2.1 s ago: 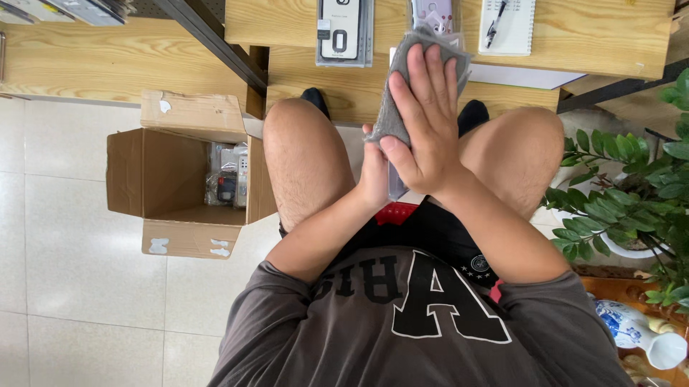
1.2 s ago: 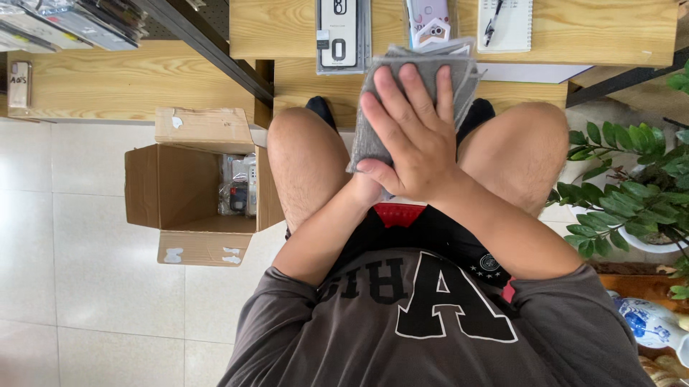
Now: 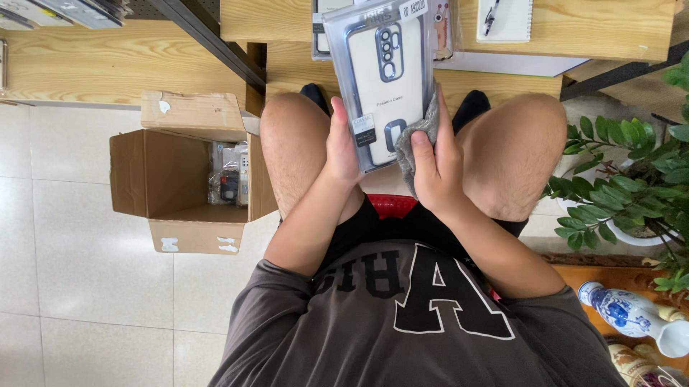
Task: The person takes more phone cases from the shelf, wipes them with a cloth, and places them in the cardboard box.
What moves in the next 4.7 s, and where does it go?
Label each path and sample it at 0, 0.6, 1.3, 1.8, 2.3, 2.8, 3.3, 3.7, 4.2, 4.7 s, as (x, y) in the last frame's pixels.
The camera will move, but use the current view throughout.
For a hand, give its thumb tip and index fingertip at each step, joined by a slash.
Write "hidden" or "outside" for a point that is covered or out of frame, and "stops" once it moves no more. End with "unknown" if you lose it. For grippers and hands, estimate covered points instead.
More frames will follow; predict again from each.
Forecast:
phone case in clear IRIS box: (384, 88) (398, 87) (380, 91) (380, 84) (376, 80) (351, 96) (384, 109) (367, 95) (370, 115) (348, 107)
gray cleaning cloth: (416, 145) (505, 83) (393, 142) (377, 143) (377, 142) (362, 167) (452, 99) (388, 128) (388, 106) (408, 152)
left hand: (335, 93)/(397, 82) (352, 95)/(410, 88) (337, 92)/(396, 83) (365, 117)/(374, 61) (374, 101)/(358, 63) (339, 86)/(330, 58) (350, 111)/(391, 77) (315, 98)/(380, 80) (330, 115)/(379, 79) (278, 90)/(338, 55)
right hand: (424, 134)/(442, 93) (519, 100)/(512, 50) (361, 190)/(363, 146) (388, 136)/(387, 94) (384, 143)/(384, 106) (370, 185)/(360, 159) (465, 110)/(469, 55) (365, 177)/(356, 139) (386, 114)/(404, 60) (414, 142)/(419, 111)

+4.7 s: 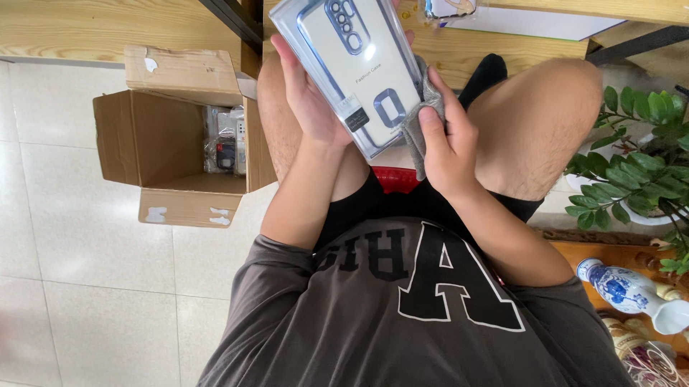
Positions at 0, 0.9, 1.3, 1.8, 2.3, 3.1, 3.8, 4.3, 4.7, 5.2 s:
phone case in clear IRIS box: (357, 70) (353, 54) (334, 47) (305, 27) (322, 59) (403, 140) (373, 116) (376, 125) (382, 131) (375, 131)
gray cleaning cloth: (422, 124) (389, 115) (404, 104) (388, 133) (383, 160) (440, 111) (448, 140) (446, 178) (539, 139) (446, 157)
left hand: (276, 47)/(348, 4) (285, 35)/outside (255, 38)/outside (227, 113)/outside (265, 135)/outside (440, 191)/(409, 123) (424, 172)/(392, 108) (434, 168)/(406, 119) (448, 179)/(449, 119) (430, 172)/(409, 114)
right hand: (429, 113)/(438, 76) (368, 163)/(359, 135) (379, 148)/(370, 126) (416, 128)/(421, 83) (414, 152)/(403, 121) (464, 142)/(452, 97) (473, 169)/(465, 124) (468, 197)/(467, 158) (575, 169)/(567, 124) (468, 189)/(464, 147)

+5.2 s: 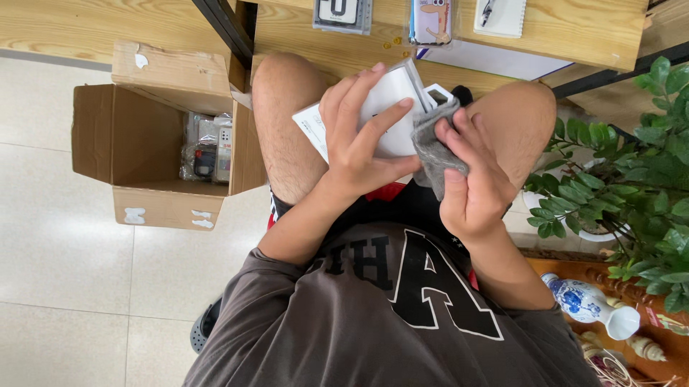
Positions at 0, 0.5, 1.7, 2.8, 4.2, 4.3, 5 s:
phone case in clear IRIS box: (377, 118) (386, 125) (358, 103) (380, 109) (367, 117) (371, 120) (393, 110)
gray cleaning cloth: (437, 145) (465, 141) (391, 167) (473, 133) (481, 115) (485, 107) (399, 130)
left hand: (424, 157)/(407, 105) (351, 124)/(385, 81) (297, 67)/(373, 44) (347, 98)/(402, 66) (314, 95)/(390, 64) (317, 97)/(395, 69) (335, 100)/(393, 98)
right hand: (456, 173)/(452, 138) (524, 134)/(512, 116) (385, 203)/(362, 196) (506, 144)/(494, 116) (537, 133)/(523, 107) (537, 127)/(534, 81) (344, 186)/(333, 140)

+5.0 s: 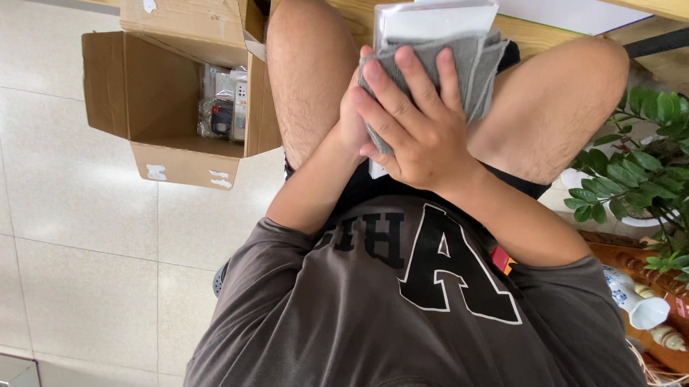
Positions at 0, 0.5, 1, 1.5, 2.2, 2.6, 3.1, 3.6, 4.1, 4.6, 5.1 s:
phone case in clear IRIS box: (427, 65) (381, 59) (395, 83) (374, 57) (383, 56) (371, 53) (432, 91) (455, 79) (492, 25) (484, 27) (472, 25)
gray cleaning cloth: (433, 91) (437, 153) (431, 55) (406, 125) (388, 125) (474, 119) (573, 25) outside stops
left hand: (358, 50)/(430, 48) (308, 22)/outside (342, 53)/(417, 39) (302, 28)/(372, 3) (316, 33)/(409, 22) (297, 22)/outside (384, 63)/(455, 19) (420, 52)/outside outside outside outside
right hand: (363, 155)/(354, 100) (456, 165)/(439, 132) (406, 110)/(417, 40) (390, 176)/(388, 133) (352, 189)/(338, 148) (515, 112)/(499, 112) unknown

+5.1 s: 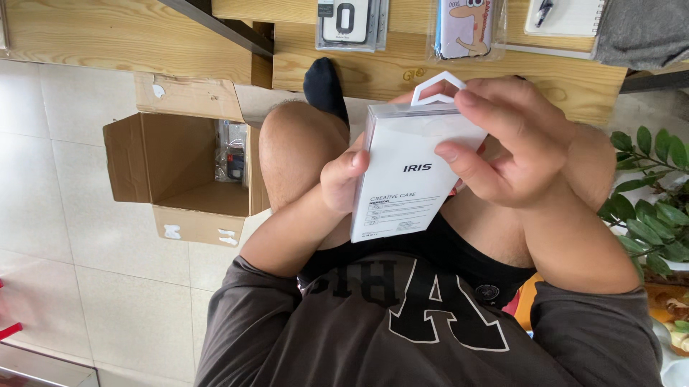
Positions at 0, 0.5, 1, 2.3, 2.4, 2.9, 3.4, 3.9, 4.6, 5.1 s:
phone case in clear IRIS box: (413, 172) (413, 171) (417, 170) (409, 172) (410, 174) (414, 182) (419, 185) (415, 191) (417, 181) (415, 159)
left hand: (366, 163)/(435, 99) (372, 158)/(437, 108) (375, 151)/(436, 102) (378, 164)/(436, 98) (378, 166)/(435, 104) (383, 184)/(438, 113) (386, 183)/(430, 132) (388, 194)/(435, 146) (385, 171)/(428, 130) (398, 132)/(389, 98)
right hand: (446, 146)/(464, 105) (451, 133)/(464, 109) (473, 143)/(458, 122) (436, 135)/(453, 119) (435, 134)/(453, 111) (438, 144)/(458, 120) (440, 149)/(457, 119) (442, 156)/(459, 133) (452, 148)/(467, 118) (442, 128)/(448, 97)

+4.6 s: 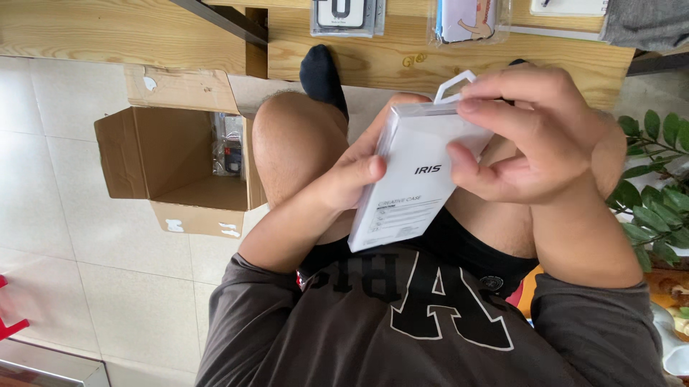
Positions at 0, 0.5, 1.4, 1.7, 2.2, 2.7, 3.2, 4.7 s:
phone case in clear IRIS box: (417, 175) (414, 151) (410, 161) (411, 162) (415, 166) (415, 162) (408, 100) (404, 144)
left hand: (383, 167)/(427, 121) (396, 124)/(386, 88) (395, 132)/(389, 96) (396, 132)/(384, 99) (399, 134)/(386, 93) (400, 134)/(391, 104) (392, 124)/(372, 109) (391, 111)/(380, 89)
right hand: (453, 140)/(469, 108) (442, 118)/(449, 85) (443, 132)/(444, 96) (444, 139)/(447, 89) (450, 145)/(452, 89) (449, 137)/(455, 90) (415, 123)/(413, 120) (423, 105)/(447, 70)

